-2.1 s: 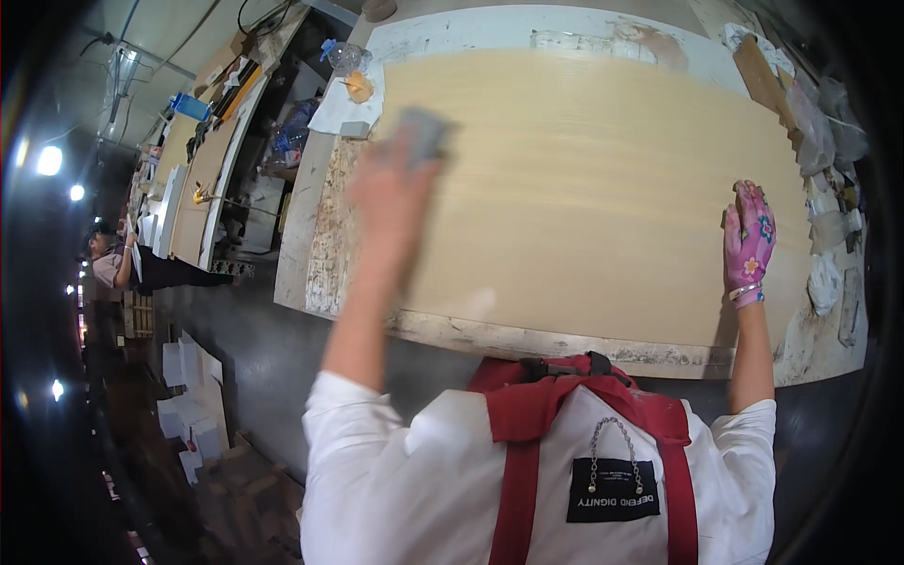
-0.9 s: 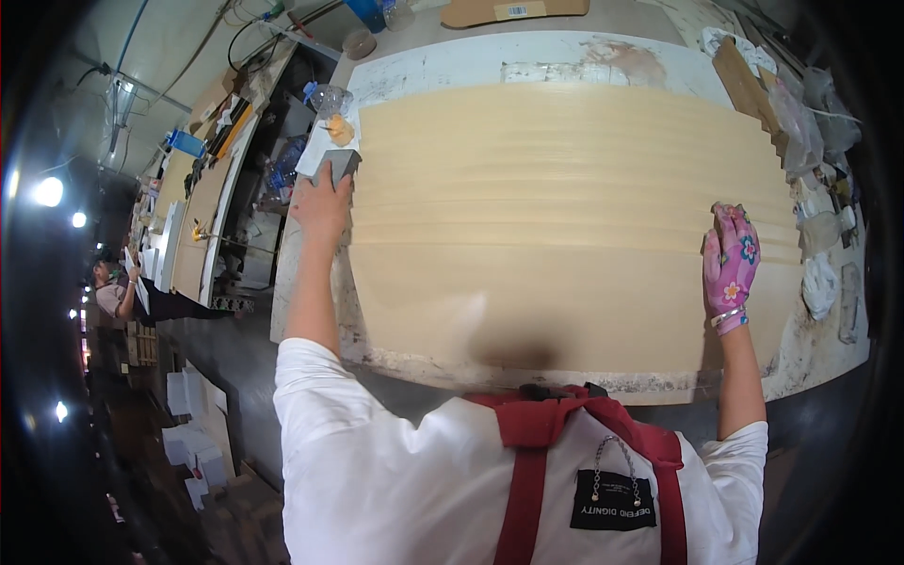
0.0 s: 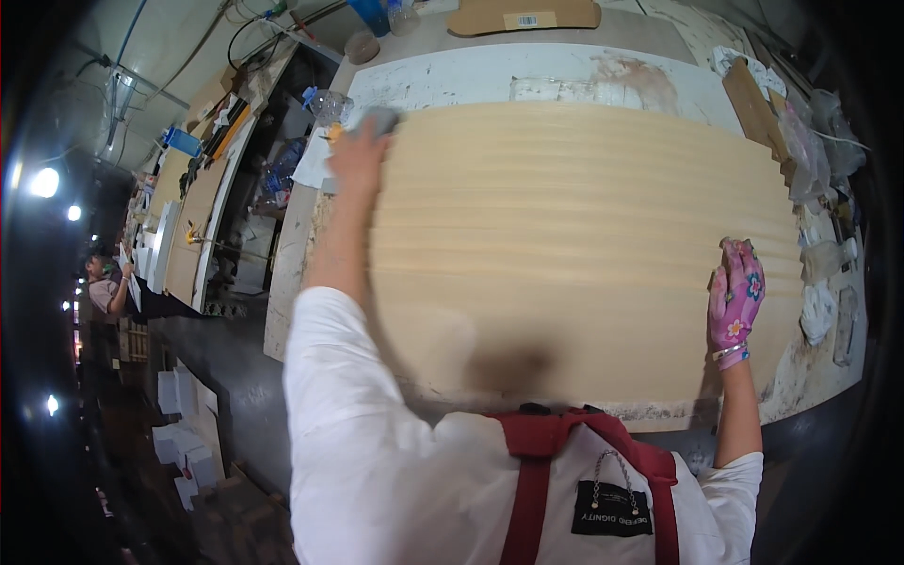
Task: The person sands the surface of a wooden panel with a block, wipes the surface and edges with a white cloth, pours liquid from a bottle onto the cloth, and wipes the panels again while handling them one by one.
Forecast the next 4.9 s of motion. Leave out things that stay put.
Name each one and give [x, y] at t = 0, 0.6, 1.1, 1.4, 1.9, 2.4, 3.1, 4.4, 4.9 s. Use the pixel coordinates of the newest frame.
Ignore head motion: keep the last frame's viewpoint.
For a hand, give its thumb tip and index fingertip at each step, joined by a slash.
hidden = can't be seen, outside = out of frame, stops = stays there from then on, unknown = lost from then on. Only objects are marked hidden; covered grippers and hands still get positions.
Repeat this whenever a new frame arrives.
dark grey sanding block: [379, 123] [350, 94] [389, 123] [668, 298] [793, 407] [818, 371] [806, 369] stops
white wiping cloth: [818, 312] [818, 312] [818, 312] [818, 312] [818, 312] [818, 312] [828, 287] [630, 243] [708, 243]
left hand: [391, 141]/[373, 118] [360, 113]/[343, 96] [354, 131]/[360, 112] [633, 303]/[636, 256] [641, 326]/[652, 268] [621, 305]/[623, 260] [645, 323]/[637, 271] [589, 377]/[603, 361] [587, 401]/[612, 365]
right hand: [724, 271]/[728, 243] [723, 273]/[730, 242] [699, 273]/[709, 253] [629, 330]/[692, 255] [775, 396]/[789, 387] [801, 365]/[816, 364] [826, 292]/[829, 294] [591, 309]/[605, 274] [680, 295]/[687, 265]

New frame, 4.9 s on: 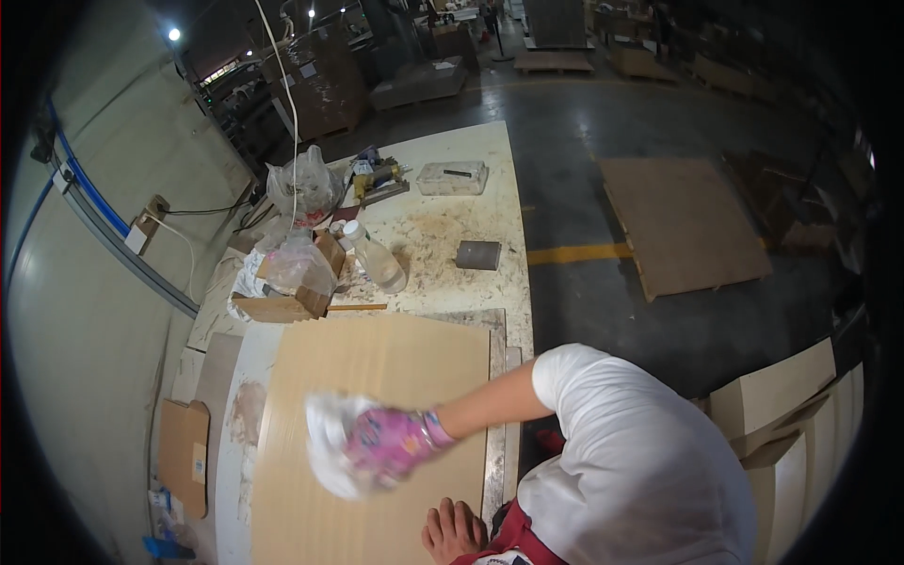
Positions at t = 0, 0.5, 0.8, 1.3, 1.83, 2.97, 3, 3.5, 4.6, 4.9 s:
white wiping cloth: [339, 442] [359, 350] [327, 538] [321, 470] [352, 444] [325, 507] [311, 505] [366, 513] [315, 530] outside
left hand: [491, 520]/[458, 504] [499, 518]/[462, 501] [476, 515]/[460, 498] [473, 511]/[462, 497] [478, 521]/[468, 501] [329, 530]/[311, 525] [313, 527]/[299, 528] [411, 518]/[377, 498] [364, 526]/[329, 518] outside
right hand: [381, 468]/[359, 460] [371, 408]/[356, 388] outside/[348, 564] [384, 488]/[354, 490] [368, 367]/[349, 367] [360, 464]/[350, 450] [357, 435]/[346, 418] [382, 392]/[371, 375] [359, 413]/[340, 406] [361, 418]/[342, 410]

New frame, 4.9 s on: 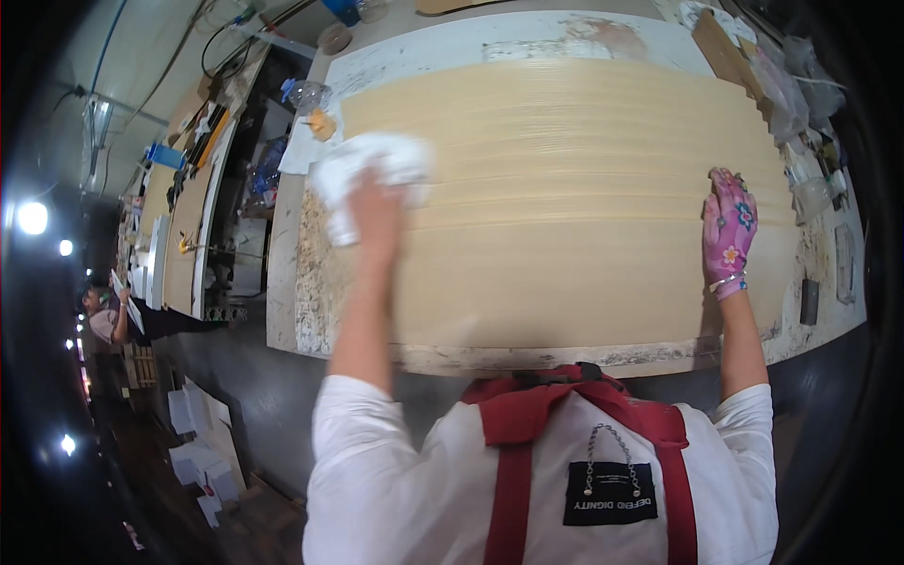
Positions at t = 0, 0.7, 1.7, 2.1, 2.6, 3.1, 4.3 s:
white wiping cloth: [367, 177] [333, 160] [512, 76] [348, 72] [741, 111] [762, 151] [803, 202]
left hand: [408, 182]/[386, 160] [350, 158]/[339, 170] [525, 92]/[507, 63] [344, 93]/[342, 86] [343, 92]/[321, 82] [340, 107]/[336, 125] [349, 91]/[333, 72]
right hand: [714, 199]/[716, 174] [711, 200]/[714, 174] [715, 207]/[718, 177] [707, 207]/[717, 176] [761, 108]/[757, 93] [765, 131]/[757, 132] [779, 221]/[781, 209]

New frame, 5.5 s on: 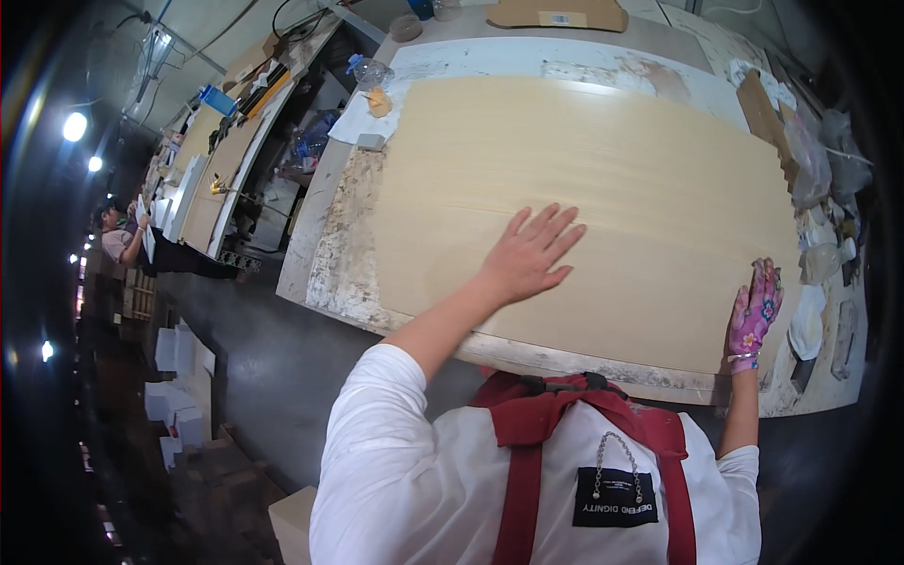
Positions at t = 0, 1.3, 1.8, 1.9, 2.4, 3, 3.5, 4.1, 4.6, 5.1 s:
grey sponge block with yellow face: [370, 141] [339, 113] [370, 116] [392, 92] [381, 76] [388, 75] [387, 79] [396, 86] stops
small putty spatula: hidden [358, 94] [358, 94] [358, 94] [363, 95] [369, 96] [365, 95] [370, 98] [378, 101] [379, 100]
left hand: [564, 269]/[579, 228] [336, 128]/[325, 115] [373, 142]/[355, 117] [363, 113]/[359, 106] [383, 98]/[380, 99] [354, 96]/[357, 101] [347, 100]/[350, 103] [355, 108]/[358, 110] [367, 108]/[370, 112] [365, 108]/[369, 110]
right hand: [744, 288]/[759, 261] [405, 170]/[416, 146] [371, 106]/[392, 100] [388, 86]/[408, 82] [379, 78]/[393, 71] [385, 86]/[392, 72] [384, 89]/[393, 77] [404, 75]/[401, 85] stops

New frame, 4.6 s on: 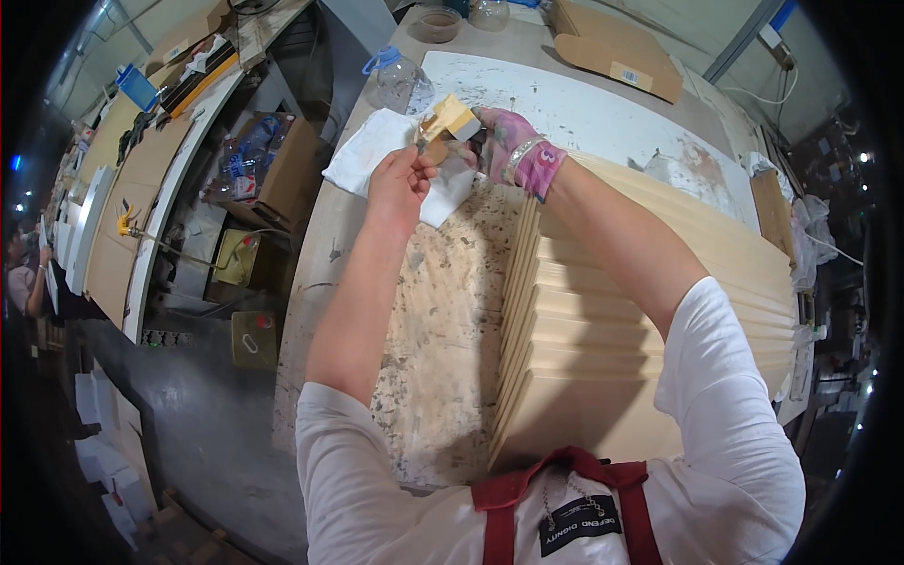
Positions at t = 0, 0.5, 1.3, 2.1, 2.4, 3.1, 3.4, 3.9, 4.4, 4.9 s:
grey sponge block with yellow face: [456, 117] [462, 119] [461, 125] [451, 136] [458, 128] [451, 137] [483, 118] [537, 126] [672, 328] [735, 355]
small putty spatula: [428, 137] [439, 139] [422, 134] [425, 133] [442, 147] [413, 144] [415, 128] [421, 119] stops
left hand: [411, 146]/[414, 153] [416, 148]/[420, 153] [408, 148]/[409, 155] [410, 142]/[414, 152] [417, 158]/[422, 167] [401, 149]/[403, 157] [401, 134]/[396, 141] [437, 127]/[416, 102] [520, 419]/[486, 367] [556, 436]/[564, 415]
right hand: [478, 110]/[452, 121] [486, 112]/[463, 122] [481, 114]/[464, 123] [472, 120]/[458, 135] [480, 117]/[462, 130] [473, 124]/[455, 132] [503, 105]/[480, 117] [570, 116]/[527, 120] [670, 350]/[686, 304] [723, 371]/[743, 336]

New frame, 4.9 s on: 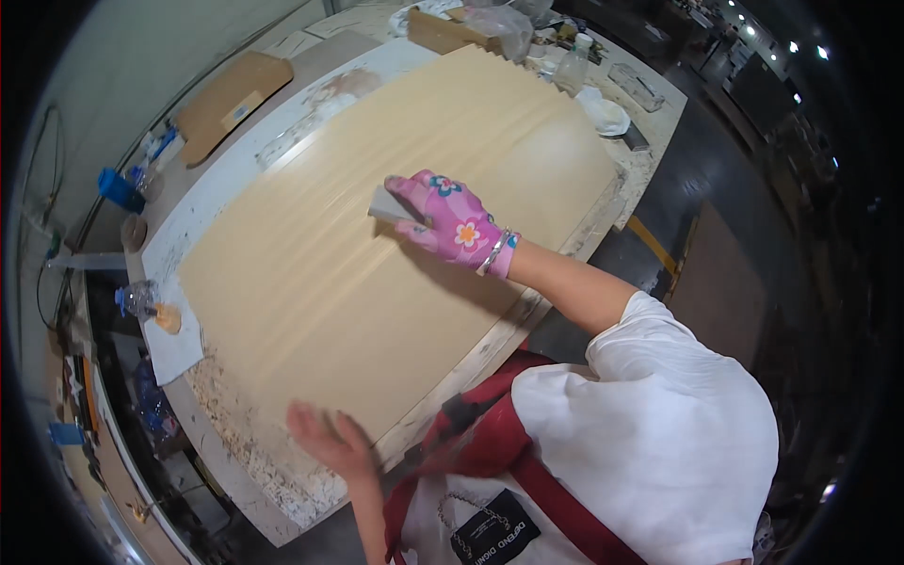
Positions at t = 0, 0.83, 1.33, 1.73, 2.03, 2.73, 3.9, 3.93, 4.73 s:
grey sponge block with yellow face: [391, 208] [482, 116] [570, 81] [581, 83] [360, 250] [534, 65] [421, 167] [444, 141] [492, 68]
left hand: [345, 407]/[306, 397] [438, 317]/[433, 293] [432, 322]/[427, 299] [435, 319]/[428, 295] [436, 320]/[430, 296] [433, 320]/[431, 298] [437, 316]/[434, 295] [437, 316]/[435, 294] [470, 270]/[474, 249]
right hand: [392, 233]/[384, 186] [497, 134]/[479, 111] [573, 84]/[569, 64] [574, 83]/[573, 66] [376, 260]/[368, 260] [538, 79]/[528, 62] [439, 167]/[432, 167] [457, 150]/[449, 147] [488, 68]/[486, 65]

